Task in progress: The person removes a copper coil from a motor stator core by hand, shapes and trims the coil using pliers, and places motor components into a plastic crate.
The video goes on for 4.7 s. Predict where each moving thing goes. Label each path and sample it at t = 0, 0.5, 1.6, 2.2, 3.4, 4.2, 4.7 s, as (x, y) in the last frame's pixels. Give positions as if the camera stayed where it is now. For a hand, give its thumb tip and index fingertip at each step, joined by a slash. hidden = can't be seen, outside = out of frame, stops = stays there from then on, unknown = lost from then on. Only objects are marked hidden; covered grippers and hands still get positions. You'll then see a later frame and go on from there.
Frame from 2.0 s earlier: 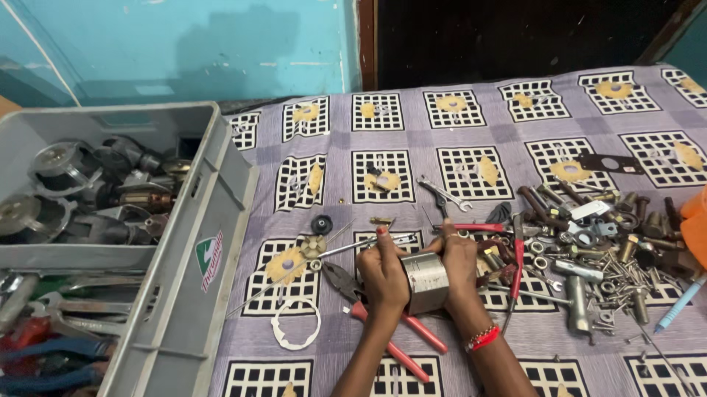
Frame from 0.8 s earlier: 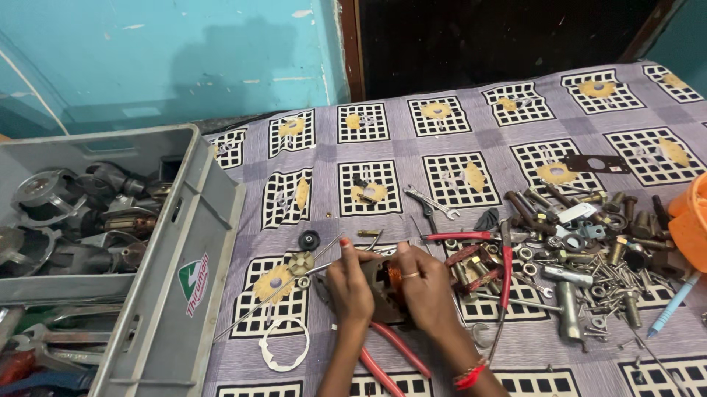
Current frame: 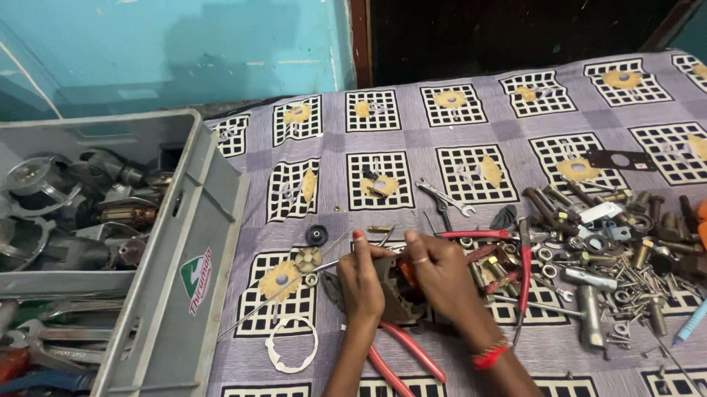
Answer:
grey steel stator core: (398, 291) (401, 291) (417, 257) (408, 263) (409, 246) (407, 254) (405, 253)
copper wire coil: (408, 273) (411, 280) (441, 245) (433, 249) (426, 252) (404, 259) (408, 264)
left hand: (356, 236)/(392, 259) (371, 239)/(394, 261) (391, 251)/(394, 232) (385, 248)/(391, 231) (363, 234)/(375, 224) (401, 267)/(386, 229) (405, 264)/(392, 230)
right hand: (410, 232)/(412, 267) (401, 276)/(400, 260) (428, 264)/(422, 240) (422, 269)/(415, 247) (409, 277)/(433, 224) (403, 279)/(411, 236) (399, 282)/(412, 232)

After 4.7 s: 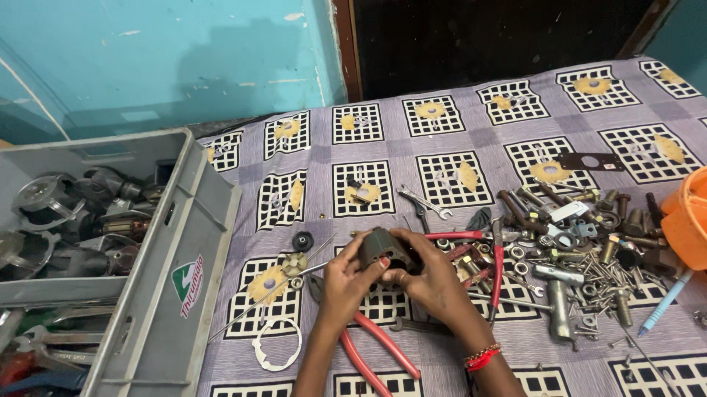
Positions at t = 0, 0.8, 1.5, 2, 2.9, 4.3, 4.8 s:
grey steel stator core: (386, 253) (386, 268) (331, 255) (244, 252) (251, 258) (234, 256) (234, 256)
copper wire coil: (389, 262) (405, 251) (486, 225) (405, 265) (446, 253) (468, 240) (462, 245)
dark steel open-ended spanner: (431, 328) (431, 328) (431, 328) (431, 328) (431, 328) (431, 328) (445, 277)
left hand: (385, 263)/(374, 231) (403, 289)/(392, 239) (355, 266)/(311, 215) (261, 256)/(227, 232) (266, 243)/(249, 236) (403, 287)/(402, 270) (432, 302)/(444, 295)
right hand: (380, 280)/(392, 232) (415, 258)/(410, 220) (507, 223)/(500, 204) (424, 249)/(417, 234) (465, 244)/(459, 231) (488, 232)/(484, 220) (482, 234)/(478, 220)

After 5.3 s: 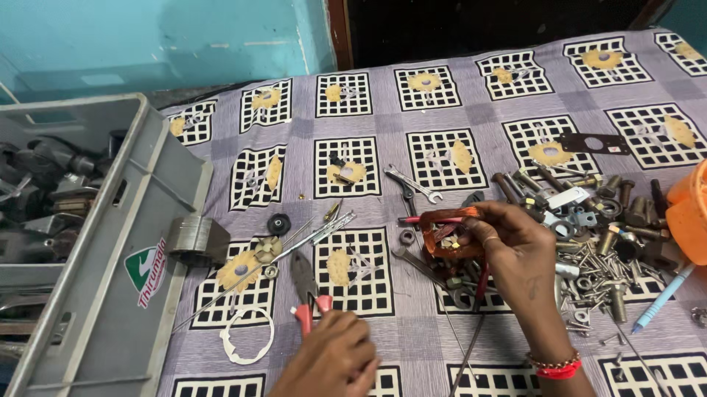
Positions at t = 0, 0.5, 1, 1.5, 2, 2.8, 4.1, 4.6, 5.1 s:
copper wire coil: (451, 233) (449, 235) (425, 251) (367, 253) (349, 250) (350, 245) (359, 249) (356, 253) (354, 244)
large red-handled combination pliers: (313, 308) (270, 317) stops
left hand: (379, 363)/(367, 367) (449, 376)/(428, 380) (387, 293)/(389, 283) (343, 258)/(352, 254) (346, 259)/(348, 250) (334, 257)/(341, 241) (338, 262)/(342, 251) (333, 262)/(334, 245) (332, 259)/(336, 253)
right hand: (475, 223)/(471, 207) (472, 225)/(467, 210) (448, 246)/(443, 231) (389, 278)/(389, 233) (389, 281)/(381, 280) (386, 285)/(378, 278) (375, 283)/(371, 277) (399, 271)/(392, 271) (401, 262)/(402, 241)

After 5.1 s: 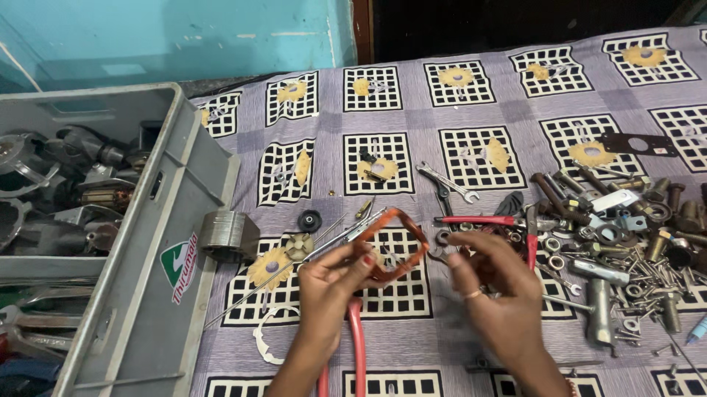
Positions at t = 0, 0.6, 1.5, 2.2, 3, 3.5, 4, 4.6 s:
copper wire coil: (392, 246) (407, 250) (372, 240) (408, 270) (403, 243) (402, 246) (395, 245) (409, 244)
left hand: (370, 260)/(373, 255) (386, 266)/(393, 260) (351, 255)/(353, 238) (402, 275)/(405, 265) (384, 259)/(389, 254) (381, 264)/(381, 245) (375, 258)/(381, 251) (390, 259)/(395, 251)
right hand: (446, 266)/(445, 245) (441, 280)/(433, 271) (443, 285)/(436, 287) (428, 280)/(428, 253) (447, 278)/(440, 273) (451, 268)/(447, 257) (489, 241)/(473, 234) (442, 275)/(438, 271)

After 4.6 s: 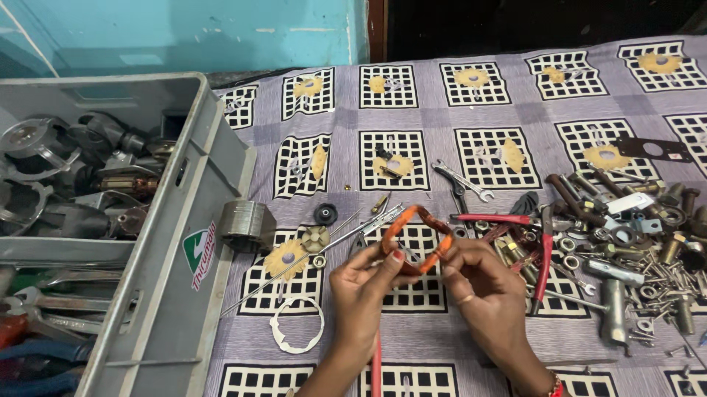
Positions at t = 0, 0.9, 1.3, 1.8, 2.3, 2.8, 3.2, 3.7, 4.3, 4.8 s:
copper wire coil: (418, 239) (428, 245) (416, 256) (422, 260) (428, 272) (413, 285) (408, 290) (396, 283) (411, 267) (410, 286)
left hand: (399, 254)/(403, 246) (401, 267)/(403, 255) (404, 258)/(420, 235) (425, 299)/(418, 230) (430, 316)/(429, 243) (404, 325)/(431, 247) (380, 317)/(422, 248) (382, 320)/(406, 238) (406, 309)/(412, 232) (394, 320)/(424, 248)
right hand: (450, 271)/(446, 266) (447, 270)/(443, 251) (445, 268)/(439, 254) (445, 268)/(443, 254) (434, 288)/(424, 275) (444, 288)/(433, 270) (476, 291)/(459, 295) (562, 225)/(554, 218) (452, 289)/(446, 279) (464, 266)/(460, 256)

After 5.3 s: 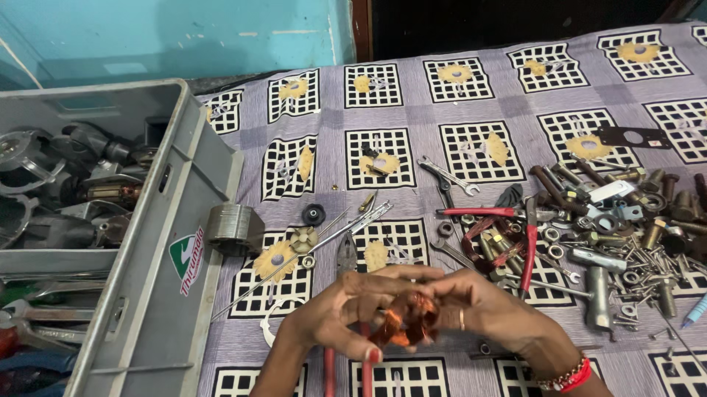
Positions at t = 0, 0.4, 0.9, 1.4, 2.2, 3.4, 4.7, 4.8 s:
copper wire coil: (405, 320) (389, 308) (388, 266) (388, 257) (383, 249) (373, 262) (369, 246) (373, 248)
left hand: (368, 357)/(426, 297) (355, 352)/(409, 281) (382, 302)/(392, 235) (388, 294)/(393, 231) (387, 284)/(386, 224) (350, 231)/(387, 231) (365, 242)/(376, 219) (366, 242)/(379, 220)
right hand: (430, 314)/(409, 306) (514, 271)/(506, 275) (490, 236)/(496, 213) (422, 282)/(416, 271) (435, 280)/(427, 270) (450, 293)/(457, 298) (409, 322)/(421, 320) (411, 296)/(416, 306)

